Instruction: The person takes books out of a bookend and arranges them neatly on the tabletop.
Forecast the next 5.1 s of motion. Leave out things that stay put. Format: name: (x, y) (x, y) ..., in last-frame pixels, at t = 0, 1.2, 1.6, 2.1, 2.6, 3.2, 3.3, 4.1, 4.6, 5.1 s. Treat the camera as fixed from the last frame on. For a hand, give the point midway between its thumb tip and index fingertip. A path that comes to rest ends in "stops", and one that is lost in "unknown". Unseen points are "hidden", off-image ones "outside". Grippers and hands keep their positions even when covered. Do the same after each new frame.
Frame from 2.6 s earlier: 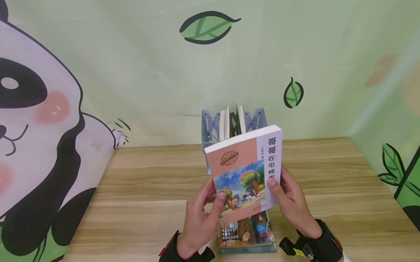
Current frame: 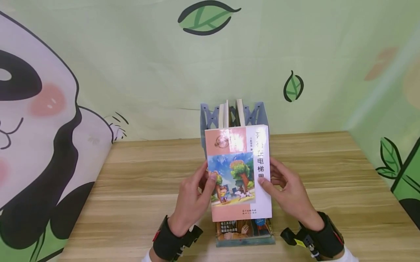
pink and white paperback book: (239, 174) (240, 181) (241, 185) (242, 189) (242, 192) (242, 194) (242, 195) (241, 198) (241, 198) (240, 202)
left hand: (211, 166) (211, 164) (213, 166) (215, 170) (216, 172) (218, 174) (218, 175) (218, 179) (218, 181) (218, 184)
right hand: (256, 165) (250, 167) (250, 170) (249, 173) (248, 176) (247, 176) (247, 176) (246, 179) (245, 179) (245, 184)

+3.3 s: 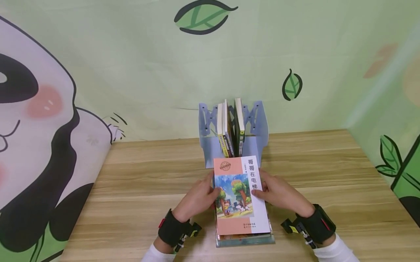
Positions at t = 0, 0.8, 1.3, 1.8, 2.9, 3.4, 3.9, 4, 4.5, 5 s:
left hand: (217, 174) (217, 179) (217, 181) (217, 184) (216, 184) (216, 180) (214, 176) (213, 174) (218, 174) (221, 173)

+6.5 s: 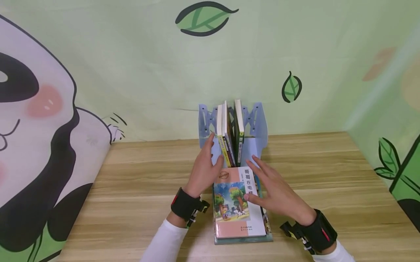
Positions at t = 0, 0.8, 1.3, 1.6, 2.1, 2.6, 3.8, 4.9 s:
yellow and white paperback book: (220, 136) (220, 136) (221, 134) (221, 134) (224, 133) (225, 132) (222, 127) (222, 118)
left hand: (215, 143) (218, 138) (218, 136) (219, 135) (222, 133) (222, 133) (219, 127) (217, 117)

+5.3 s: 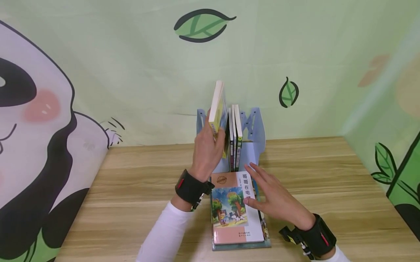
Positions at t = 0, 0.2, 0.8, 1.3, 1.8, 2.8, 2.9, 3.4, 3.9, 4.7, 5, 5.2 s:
yellow and white paperback book: (219, 118) (217, 116) (213, 110) (212, 107) (213, 106) (212, 109) (211, 110) (215, 120) (219, 132) (227, 149) (228, 154) (230, 156)
left hand: (214, 119) (213, 117) (207, 114) (204, 113) (204, 115) (199, 124) (198, 126) (201, 136) (204, 145) (210, 158) (213, 162) (214, 163)

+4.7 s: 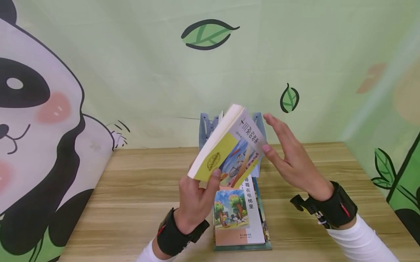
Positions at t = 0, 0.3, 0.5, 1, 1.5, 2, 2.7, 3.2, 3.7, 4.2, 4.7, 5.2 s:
yellow and white paperback book: (230, 150) (231, 155) (233, 157) (235, 162) (234, 163) (235, 163) (238, 159) (237, 163) (239, 172) (238, 179) (239, 182) (239, 184)
left hand: (215, 158) (217, 162) (218, 163) (219, 165) (217, 166) (218, 164) (215, 171) (208, 168) (209, 171) (210, 176) (211, 179) (212, 180)
right hand: (258, 131) (258, 132) (257, 134) (250, 146) (250, 151) (254, 152) (257, 154) (255, 161) (255, 169) (254, 176) stops

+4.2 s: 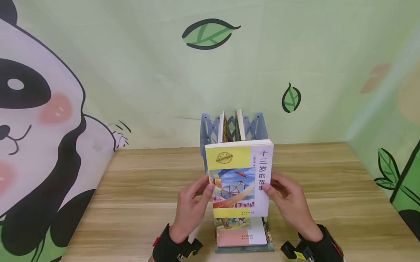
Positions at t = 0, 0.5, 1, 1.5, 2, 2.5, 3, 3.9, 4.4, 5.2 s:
yellow and white paperback book: (240, 180) (241, 183) (241, 184) (240, 187) (241, 192) (241, 196) (241, 198) (240, 200) stops
left hand: (211, 177) (212, 180) (214, 180) (213, 181) (214, 183) (214, 185) (215, 187) (214, 189) (217, 192) (216, 195)
right hand: (256, 176) (255, 179) (257, 177) (256, 178) (255, 182) (253, 185) (252, 185) (250, 188) (250, 190) (249, 195)

